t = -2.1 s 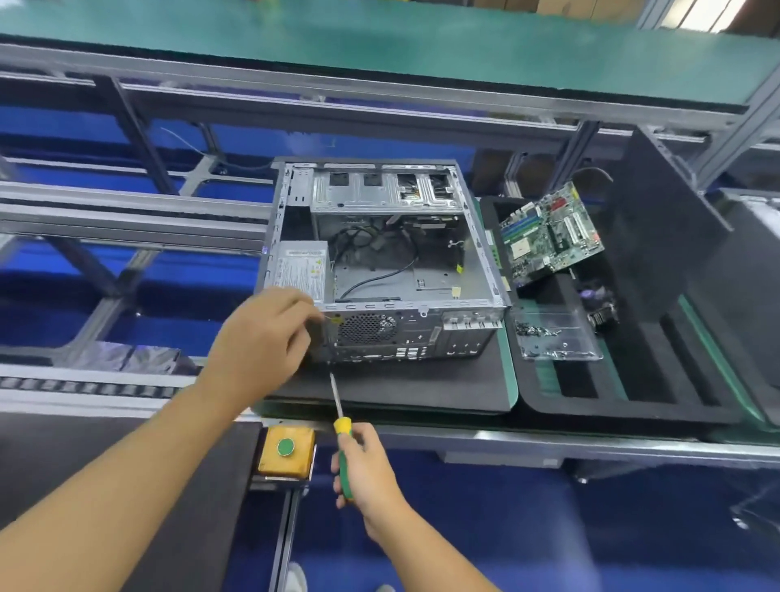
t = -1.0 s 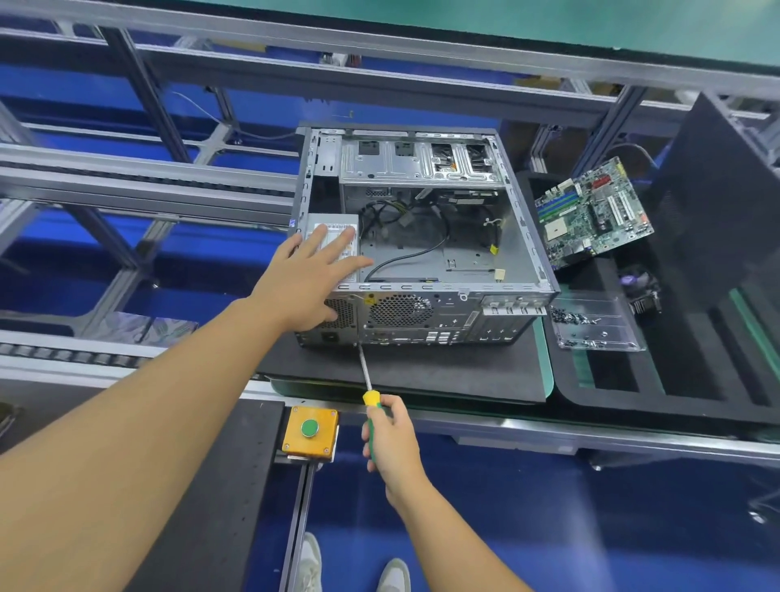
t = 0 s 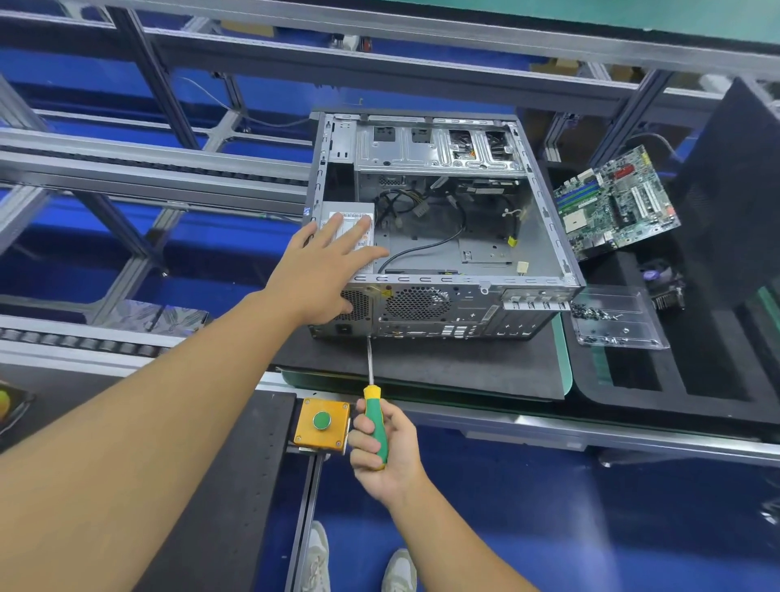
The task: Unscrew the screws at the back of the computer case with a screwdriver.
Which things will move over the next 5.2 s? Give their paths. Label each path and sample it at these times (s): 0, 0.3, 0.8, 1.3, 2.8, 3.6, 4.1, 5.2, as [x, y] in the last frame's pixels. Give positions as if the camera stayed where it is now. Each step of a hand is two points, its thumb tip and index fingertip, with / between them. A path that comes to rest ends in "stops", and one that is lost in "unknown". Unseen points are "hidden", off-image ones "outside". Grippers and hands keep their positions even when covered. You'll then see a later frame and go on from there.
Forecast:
left hand: [351, 305]/[385, 242] [349, 303]/[385, 243] [351, 303]/[367, 223] stops
right hand: [368, 403]/[357, 410] [372, 403]/[360, 411] [375, 401]/[357, 407] [376, 399]/[346, 411] [351, 405]/[350, 413] [369, 413]/[348, 420] stops

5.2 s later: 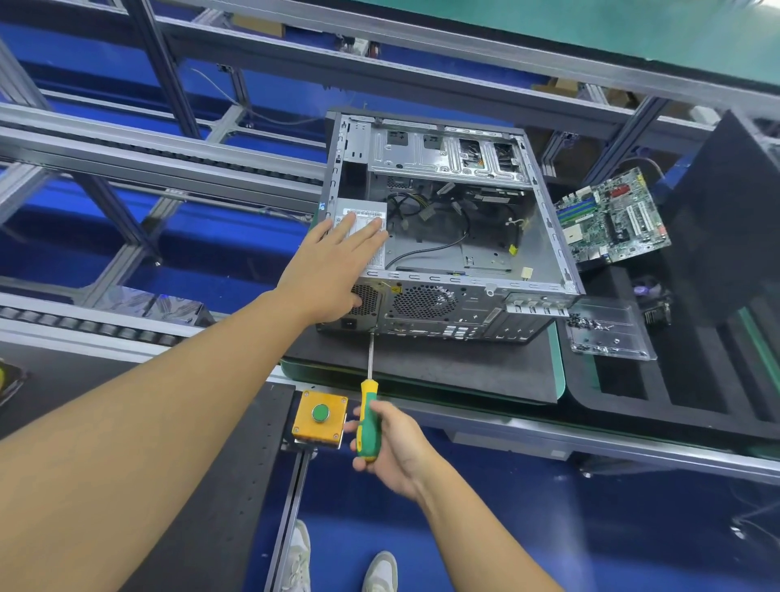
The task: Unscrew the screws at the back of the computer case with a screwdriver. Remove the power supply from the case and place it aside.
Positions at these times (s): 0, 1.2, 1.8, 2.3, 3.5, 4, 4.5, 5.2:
green and yellow screwdriver: [369, 399] [374, 397] [373, 398] [377, 401] [439, 400] [708, 431] outside hidden
left hand: [360, 298]/[381, 223] [361, 296]/[382, 223] [366, 321]/[378, 313] [373, 335]/[372, 341] [374, 329]/[380, 353] [601, 364]/[608, 370] [612, 326]/[605, 324] [428, 204]/[436, 206]
right hand: [365, 405]/[353, 414] [359, 407]/[360, 407] [357, 408]/[361, 406] [369, 405]/[363, 407] [416, 411]/[418, 414] [623, 420]/[624, 432] [686, 448]/[676, 452] [563, 327]/[546, 316]

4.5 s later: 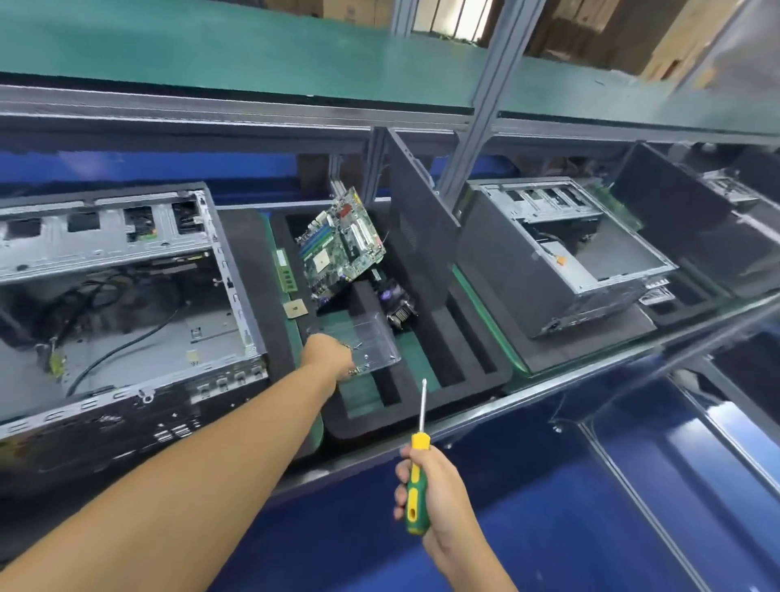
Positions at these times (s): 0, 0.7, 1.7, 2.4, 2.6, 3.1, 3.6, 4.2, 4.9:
green and yellow screwdriver: [419, 458] hidden [275, 386] stops
gray metal power supply: [18, 372] [18, 372] outside outside outside outside outside outside [11, 356]
left hand: [342, 352]/[343, 349] [25, 320]/[57, 312] outside outside outside outside outside outside outside
right hand: [404, 454]/[399, 460] [300, 370]/[285, 364] [125, 263]/[113, 262] outside outside outside outside outside outside

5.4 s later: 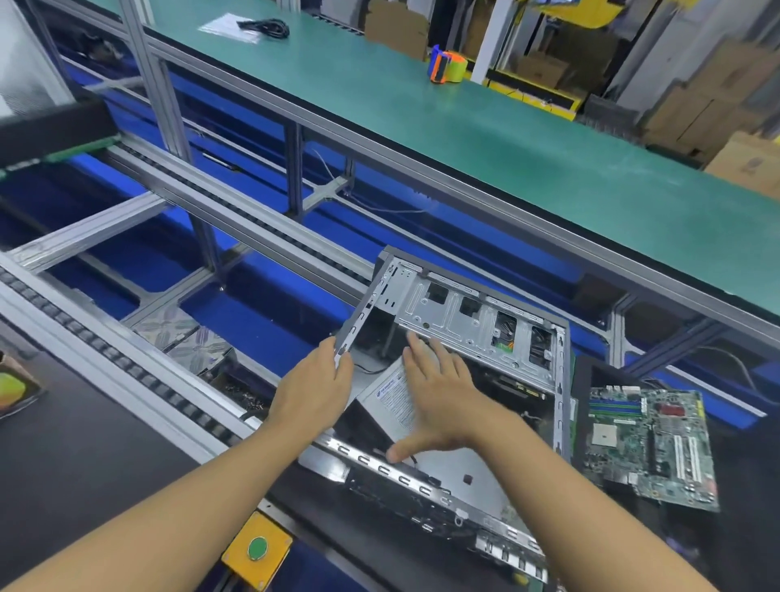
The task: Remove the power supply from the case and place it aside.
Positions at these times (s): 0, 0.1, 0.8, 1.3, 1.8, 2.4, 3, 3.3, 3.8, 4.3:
gray metal power supply: [388, 409] [387, 413] [418, 360] [544, 303] [630, 325] [564, 363] [584, 432] [752, 496] outside outside
left hand: [345, 349]/[343, 349] [344, 350]/[342, 349] [345, 345]/[344, 334] [411, 324]/[423, 345] [466, 339]/[462, 356] [415, 294]/[440, 247] [557, 348]/[528, 376] [648, 400]/[620, 441] outside outside
right hand: [385, 459]/[397, 345] [412, 453]/[374, 355] [408, 372]/[449, 308] [586, 303]/[559, 301] [693, 349]/[649, 331] [589, 372]/[600, 351] [595, 458]/[616, 371] outside/[753, 431] outside outside

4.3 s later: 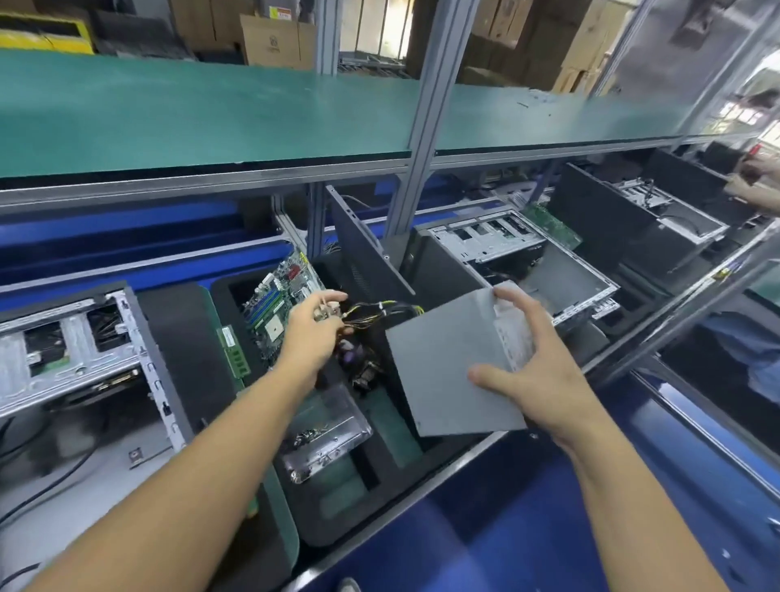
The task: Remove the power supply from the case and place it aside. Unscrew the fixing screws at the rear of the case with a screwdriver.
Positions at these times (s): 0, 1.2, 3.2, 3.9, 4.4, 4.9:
green and yellow screwdriver: [252, 503] [252, 503] hidden [50, 502] outside outside
gray metal power supply: [461, 363] [398, 390] [402, 413] stops
left hand: [337, 328]/[350, 303] [371, 353]/[385, 350] outside outside outside/[53, 564] outside/[47, 565]
right hand: [470, 374]/[494, 291] [387, 414]/[393, 363] [246, 475]/[247, 472] [105, 482]/[94, 470] outside outside

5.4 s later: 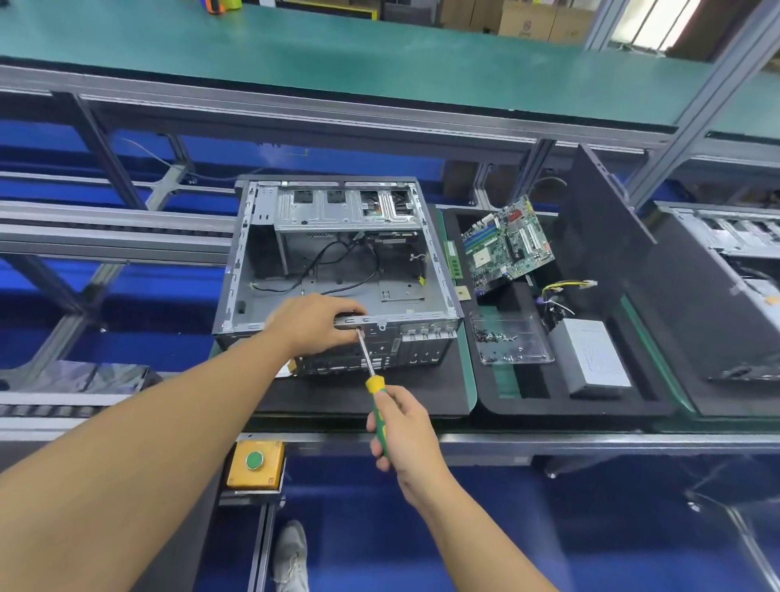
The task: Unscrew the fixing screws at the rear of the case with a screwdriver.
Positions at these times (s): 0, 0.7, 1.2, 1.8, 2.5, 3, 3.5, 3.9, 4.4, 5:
right hand: [378, 392]/[366, 394] [365, 393]/[343, 395] [370, 393]/[355, 407] [366, 407]/[338, 423] [370, 396]/[347, 420] [358, 417]/[377, 419] [372, 398]/[348, 404] [359, 399]/[360, 409] [366, 398]/[355, 413] [368, 393]/[349, 398]

